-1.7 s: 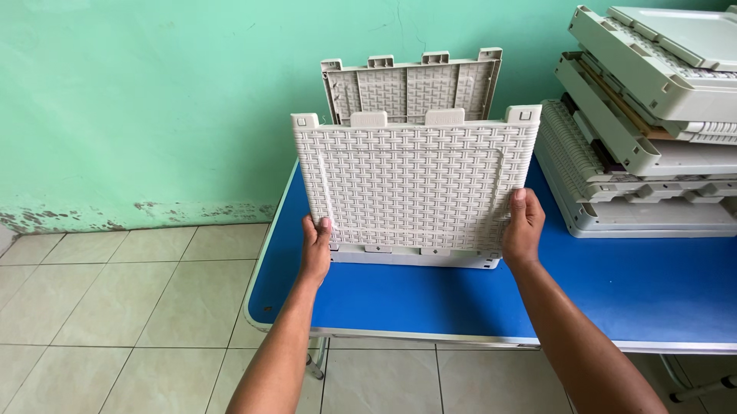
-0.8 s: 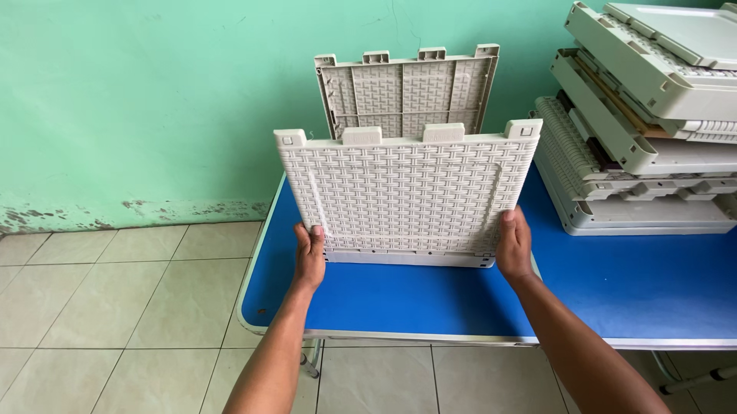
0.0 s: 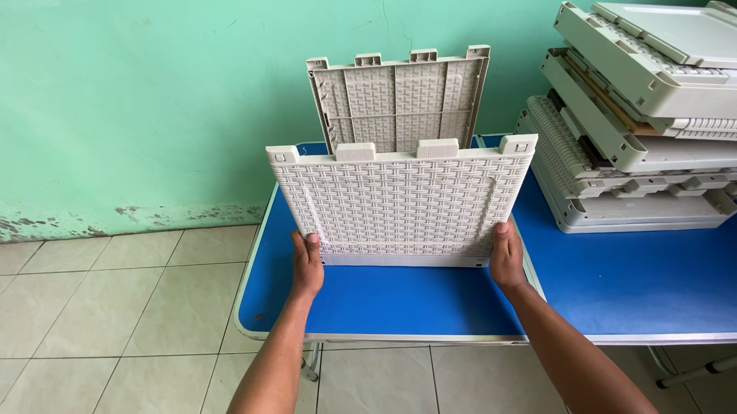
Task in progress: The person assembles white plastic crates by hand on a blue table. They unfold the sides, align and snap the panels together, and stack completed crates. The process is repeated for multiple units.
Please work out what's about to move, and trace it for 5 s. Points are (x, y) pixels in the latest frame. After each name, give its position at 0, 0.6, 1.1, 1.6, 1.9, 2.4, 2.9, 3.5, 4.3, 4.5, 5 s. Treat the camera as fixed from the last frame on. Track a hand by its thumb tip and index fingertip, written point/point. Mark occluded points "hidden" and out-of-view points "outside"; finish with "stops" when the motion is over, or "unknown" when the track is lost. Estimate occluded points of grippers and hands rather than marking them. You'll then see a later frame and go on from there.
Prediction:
white woven crate side panel: (403, 205) (403, 206) (397, 209) (385, 208) (379, 209) (388, 200) (375, 140) (381, 150) (407, 205) stops
white crate base with attached side wall: (403, 260) (404, 263) (402, 261) (410, 260) (412, 262) (400, 257) (386, 227) (386, 234) (403, 260) stops
left hand: (313, 236)/(313, 230) (316, 238)/(313, 234) (396, 195)/(377, 174) (503, 192)/(492, 155) (489, 188)/(492, 148) (322, 235)/(302, 226) (295, 180)/(286, 176) (304, 200)/(295, 201) (334, 232)/(326, 217) (335, 233)/(325, 216) (417, 187)/(397, 149)
right hand: (503, 224)/(491, 203) (505, 229)/(491, 209) (489, 239)/(479, 232) (474, 266)/(474, 248) (476, 260)/(476, 248) (486, 246)/(478, 241) (507, 206)/(474, 200) (482, 213)/(468, 212) (477, 223)/(479, 212) stops

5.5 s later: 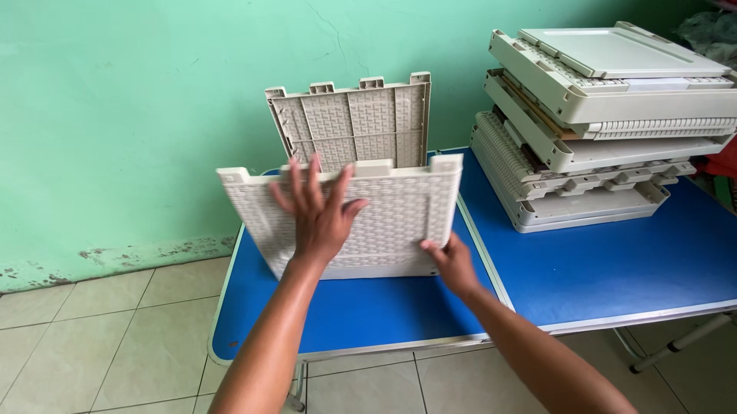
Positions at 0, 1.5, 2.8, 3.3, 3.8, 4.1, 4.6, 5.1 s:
white woven crate side panel: (351, 221) (322, 220) (289, 195) stops
white crate base with attached side wall: (366, 271) (347, 266) (374, 236) (372, 220) (377, 270) stops
smooth white crate panel: (616, 52) (616, 52) (616, 52) (615, 49) (631, 48) (638, 49) (636, 50) outside
left hand: (365, 200)/(342, 164) (281, 247)/(261, 230) (463, 264)/(448, 264) (464, 263)/(448, 261) (467, 264)/(453, 264) (466, 264)/(450, 265) (464, 263)/(451, 263) (459, 259)/(449, 244)
right hand: (423, 241)/(423, 235) (413, 270)/(403, 258) (519, 136)/(524, 127) (563, 83)/(593, 56) (598, 75)/(599, 67) (631, 46)/(629, 45) (631, 54)/(633, 59) (606, 30)/(611, 25)

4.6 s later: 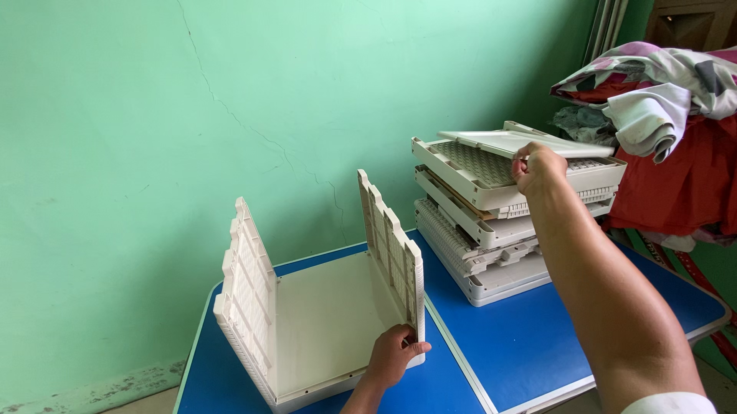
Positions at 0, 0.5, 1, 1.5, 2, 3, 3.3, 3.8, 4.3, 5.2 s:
white woven crate side panel: (248, 299) (248, 299) (248, 299) (248, 299) (248, 299) (242, 254) stops
smooth white crate panel: (524, 143) (477, 71) (325, 192) (332, 292) (342, 312) (338, 323) (329, 322) (326, 316) (325, 315) (326, 328)
left hand: (431, 343)/(419, 345) (425, 340)/(414, 325) (243, 322)/(217, 298) (259, 318)/(217, 287) (261, 313)/(229, 274) (253, 299)/(248, 286) (233, 299)/(231, 284) (231, 298)/(231, 285) (234, 298)/(234, 283) (255, 310)/(246, 286)
right hand: (521, 149)/(523, 151) (495, 140)/(498, 136) (411, 253)/(408, 239) (428, 302)/(419, 288) (429, 319)/(420, 303) (423, 331)/(426, 313) (421, 329)/(414, 300) (414, 319)/(415, 290) (409, 313)/(415, 292) (384, 291)/(371, 255)

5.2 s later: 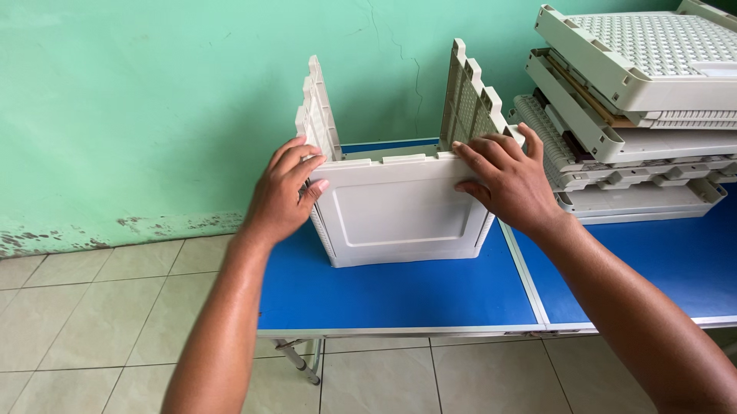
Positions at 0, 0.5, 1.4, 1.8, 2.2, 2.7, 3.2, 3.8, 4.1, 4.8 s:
white woven crate side panel: (317, 124) (320, 140) (314, 127) (306, 132) (316, 116) (309, 129) (308, 136) (305, 156) stops
white crate base with attached side wall: (403, 255) (406, 256) (399, 250) (383, 256) (387, 245) (380, 253) (380, 256) (382, 178) stops
smooth white crate panel: (401, 207) (406, 211) (397, 205) (378, 213) (386, 199) (373, 208) (373, 213) (379, 180) (379, 180) (380, 163)
left hand: (328, 181)/(321, 156) (346, 207)/(303, 178) (324, 223)/(309, 202) (290, 220)/(309, 209) (314, 234)/(315, 221) (311, 240)/(307, 227) (311, 244)/(305, 233) (580, 154)/(569, 139) (666, 27)/(634, 29) (606, 46)/(568, 30)
right hand: (460, 189)/(455, 148) (467, 201)/(495, 172) (492, 205)/(481, 208) (475, 221)/(469, 218) (457, 243)/(472, 225) (449, 246)/(466, 230) (453, 251)/(466, 228) (663, 164)/(659, 168) outside outside

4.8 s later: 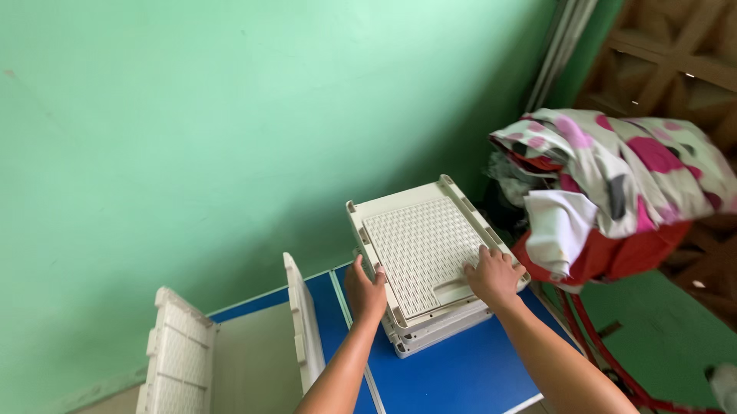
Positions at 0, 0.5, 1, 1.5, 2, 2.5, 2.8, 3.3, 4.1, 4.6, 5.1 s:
white woven crate side panel: (179, 359) (177, 357) (173, 350) (206, 320) (217, 319) (252, 305) (267, 322) (269, 318) (308, 327) (310, 337) (310, 337)
white crate base with attached side wall: (256, 362) (266, 347) (249, 363) (232, 375) (230, 383) (257, 375) (248, 405) (242, 403) (255, 388) (261, 383) (261, 383)
smooth white crate panel: outside outside outside outside outside (145, 381) (147, 372) (159, 351) (227, 300) (233, 296) (233, 296)
left hand: (383, 270)/(360, 256) (244, 358)/(193, 365) outside outside outside outside outside outside (173, 372)/(160, 348) (290, 342)/(279, 320) (412, 312)/(391, 291)
right hand: (467, 267)/(484, 247) (314, 303)/(285, 282) (295, 359)/(283, 334) outside outside (294, 387)/(309, 357) (298, 362)/(298, 327) (307, 341)/(291, 312) (312, 359)/(305, 321) (339, 331)/(345, 301) (476, 273)/(493, 253)

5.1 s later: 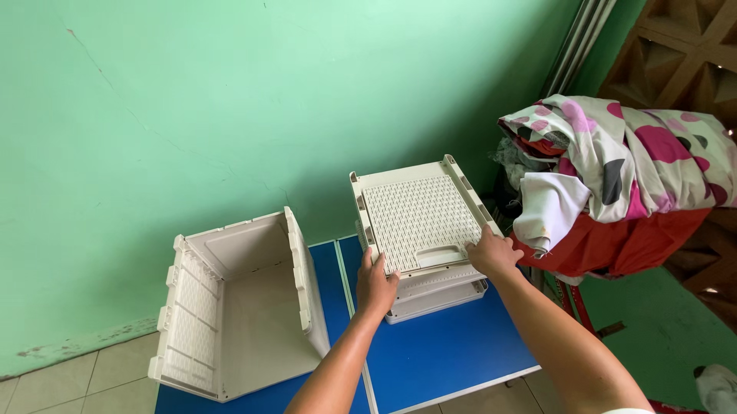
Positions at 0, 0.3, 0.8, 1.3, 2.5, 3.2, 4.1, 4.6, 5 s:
white woven crate side panel: (305, 282) (305, 282) (305, 282) (305, 282) (283, 268) (300, 267) stops
white woven door panel with handle: (424, 219) (422, 221) (396, 164) (278, 185) (228, 370) (251, 372) stops
left hand: (398, 273)/(381, 253) (396, 274)/(379, 254) (375, 257)/(348, 242) (196, 276)/(203, 257) (124, 381)/(136, 370) (181, 386)/(182, 381) stops
right hand: (465, 245)/(486, 227) (465, 238)/(486, 236) (455, 176)/(451, 181) (341, 238)/(333, 241) (259, 327)/(263, 296) (292, 341)/(287, 336) (288, 343)/(287, 340) (293, 339)/(287, 332) (290, 343)/(290, 340)

